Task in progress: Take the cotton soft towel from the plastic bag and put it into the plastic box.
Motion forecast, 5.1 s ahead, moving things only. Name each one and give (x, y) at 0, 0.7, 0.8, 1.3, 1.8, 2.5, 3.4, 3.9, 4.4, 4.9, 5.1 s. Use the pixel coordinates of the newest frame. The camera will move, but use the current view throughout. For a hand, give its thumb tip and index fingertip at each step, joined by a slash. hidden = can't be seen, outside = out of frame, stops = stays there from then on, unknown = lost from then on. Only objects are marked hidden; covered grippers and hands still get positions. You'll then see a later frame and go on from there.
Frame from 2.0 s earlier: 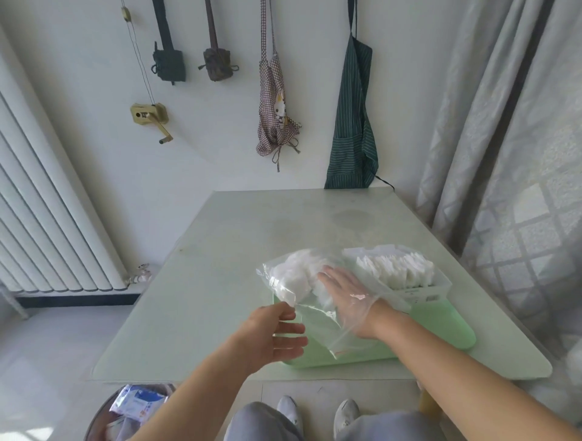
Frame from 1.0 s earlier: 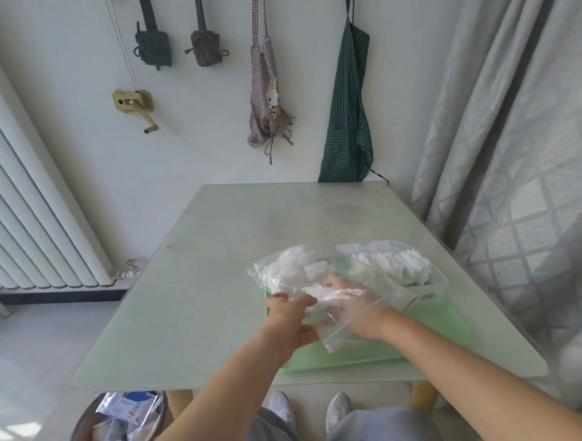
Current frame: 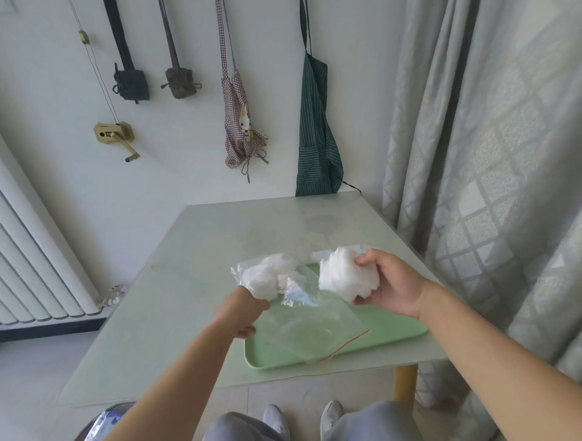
bunch of white cotton towels: (348, 275) (345, 250) (348, 249) (355, 239) (357, 243) (358, 246) (352, 271) (354, 277) (342, 270) (340, 270) (344, 272)
left hand: (264, 304)/(253, 304) (330, 245)/(341, 245) (333, 243)/(343, 244) (335, 241)/(342, 244) (343, 241)/(358, 244) (362, 256)/(345, 243) (338, 280)/(335, 256) stops
right hand: (354, 264)/(335, 263) (354, 247)/(346, 243) (358, 245)/(349, 242) (372, 235)/(368, 229) (365, 237)/(358, 235) (353, 249)/(352, 236) (350, 270)/(358, 270) (354, 282)/(356, 271) (341, 286)/(353, 277) (340, 286)/(340, 279) (353, 282)/(359, 279)

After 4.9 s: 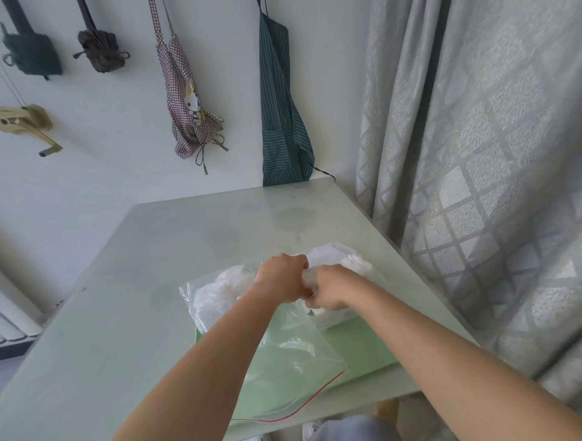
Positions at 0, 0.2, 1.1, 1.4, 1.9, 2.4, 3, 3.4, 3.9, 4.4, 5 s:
clear zip plastic bag: (268, 341) (268, 341) (268, 341) (268, 341) (257, 322) (273, 339) (273, 346) (258, 322) (265, 344) (261, 357) (261, 357)
bunch of white cotton towels: hidden hidden hidden hidden hidden hidden (260, 333) (258, 372) (343, 257) (347, 290) (340, 287)
left hand: (313, 292)/(306, 264) (309, 292)/(306, 262) (298, 280)/(300, 255) (267, 368)/(252, 353) (248, 364)/(241, 368) (205, 332)/(210, 343) (252, 324)/(251, 302) (244, 315)/(241, 291) (280, 280)/(283, 279) (324, 339)/(326, 288) (325, 338)/(322, 295)
right hand: (312, 304)/(311, 294) (327, 298)/(334, 295) (329, 289)/(335, 303) (294, 358)/(297, 369) (267, 376)/(245, 348) (269, 333)/(266, 317) (279, 336)/(252, 329) (261, 378)/(248, 369) (338, 250)/(333, 247) (341, 291)/(345, 288) (351, 287)/(346, 278)

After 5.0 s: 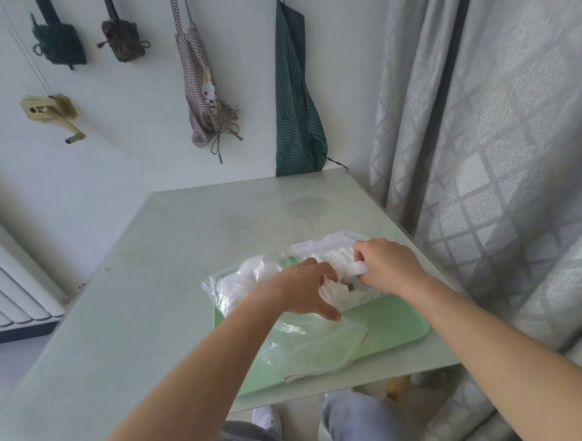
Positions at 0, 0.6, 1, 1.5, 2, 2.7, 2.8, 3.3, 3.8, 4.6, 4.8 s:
clear zip plastic bag: (286, 323) (286, 323) (286, 323) (286, 323) (265, 324) (278, 305) (280, 305) (287, 308) (285, 312) (251, 300) (264, 308)
bunch of white cotton towels: hidden hidden hidden hidden hidden hidden hidden (252, 282) (256, 294) (285, 355) (317, 301)
left hand: (339, 316)/(337, 277) (341, 311)/(336, 276) (333, 291)/(330, 269) (291, 364)/(278, 346) (237, 318)/(240, 331) (224, 313)/(231, 310) (224, 311)/(231, 308) (225, 303)/(230, 303) (239, 297)/(237, 304) (230, 269)/(225, 287) (251, 283)/(211, 279)
right hand: (365, 270)/(360, 261) (347, 276)/(365, 275) (347, 262)/(364, 276) (328, 356)/(311, 359) (294, 323)/(261, 308) (258, 298)/(248, 285) (242, 305)/(251, 292) (260, 296)/(256, 277) (266, 309)/(261, 277) (274, 348)/(273, 348) (312, 296)/(308, 296)

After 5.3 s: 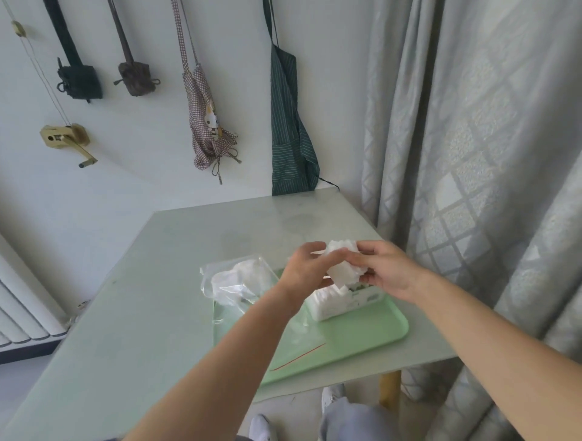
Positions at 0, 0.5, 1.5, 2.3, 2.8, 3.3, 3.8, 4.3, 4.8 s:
clear zip plastic bag: (255, 309) (255, 309) (255, 309) (255, 309) (255, 309) (263, 311) (267, 302) (264, 308) (266, 314)
bunch of white cotton towels: (344, 264) (363, 256) (342, 275) hidden hidden hidden hidden hidden hidden
bunch of white cotton towels: hidden hidden hidden hidden hidden hidden hidden (220, 292) (230, 300)
left hand: (348, 252)/(333, 252) (351, 281)/(341, 262) (338, 297)/(341, 285) (316, 303)/(312, 293) (254, 332)/(256, 327) (242, 300)/(249, 305) (212, 312)/(213, 313) (207, 295)/(214, 303) (204, 304)/(216, 300)
right hand: (341, 252)/(337, 256) (362, 251)/(359, 248) (345, 286)/(351, 282) (343, 274)/(342, 281) (293, 355)/(272, 353) (266, 313)/(255, 291) (241, 307)/(238, 304) (214, 281)/(211, 281) (238, 312)/(218, 286)

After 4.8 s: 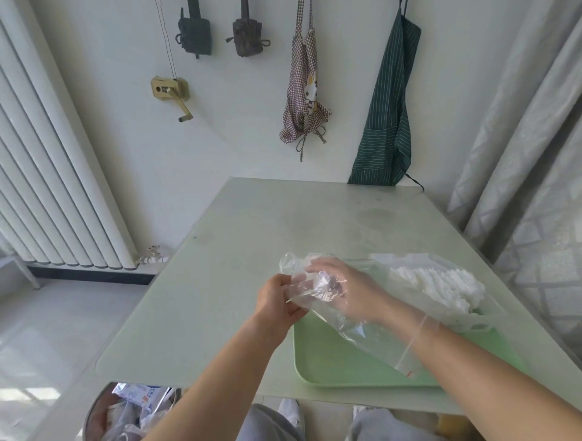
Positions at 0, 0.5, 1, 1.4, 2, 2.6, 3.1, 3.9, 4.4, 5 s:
clear zip plastic bag: (355, 311) (349, 317) (333, 317) (333, 310) (332, 295) (326, 307) (314, 302) stops
bunch of white cotton towels: (320, 286) (324, 294) (338, 318) (349, 331) (364, 326) (417, 290) (399, 266) (405, 256) (405, 255) (416, 261)
left hand: (292, 283)/(305, 282) (286, 284)/(297, 285) (278, 284)/(285, 279) (295, 263)/(295, 277) (327, 314)/(331, 303) (322, 292)/(280, 283) (384, 254)/(397, 256) (384, 256)/(384, 251) (395, 242)/(405, 248) (407, 255)/(407, 256)
right hand: (326, 300)/(309, 268) (311, 291)/(312, 278) (369, 309)/(345, 304) (352, 336)/(344, 311) (360, 317)/(364, 324) (421, 284)/(398, 279) (406, 270)/(409, 255) (430, 259)/(415, 247) (413, 254)/(408, 253) (432, 262)/(423, 254)

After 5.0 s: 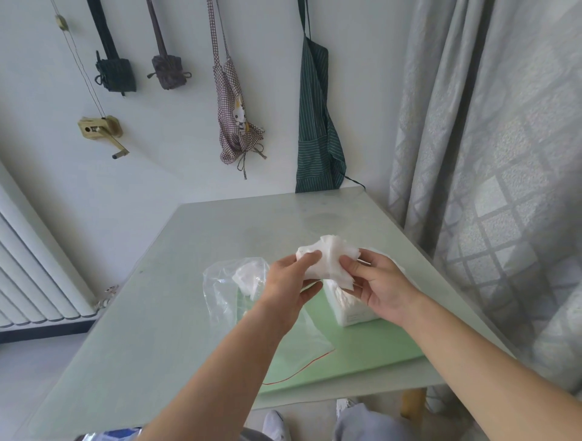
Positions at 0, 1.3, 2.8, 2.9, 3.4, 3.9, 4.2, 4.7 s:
bunch of white cotton towels: (328, 260) (365, 266) (393, 281) (391, 280) (384, 280) (381, 285) hidden hidden
left hand: (318, 256)/(321, 257) (370, 270)/(348, 246) (375, 294)/(385, 289) (374, 295)/(386, 291) (373, 296)/(387, 293) (375, 297)/(377, 287) (366, 277)/(368, 268) (270, 367)/(264, 329)
right hand: (340, 258)/(334, 253) (378, 270)/(369, 261) (396, 286)/(396, 273) (398, 287)/(395, 274) (397, 286)/(399, 274) (388, 294)/(393, 290) (394, 257)/(397, 268) (309, 344)/(295, 357)

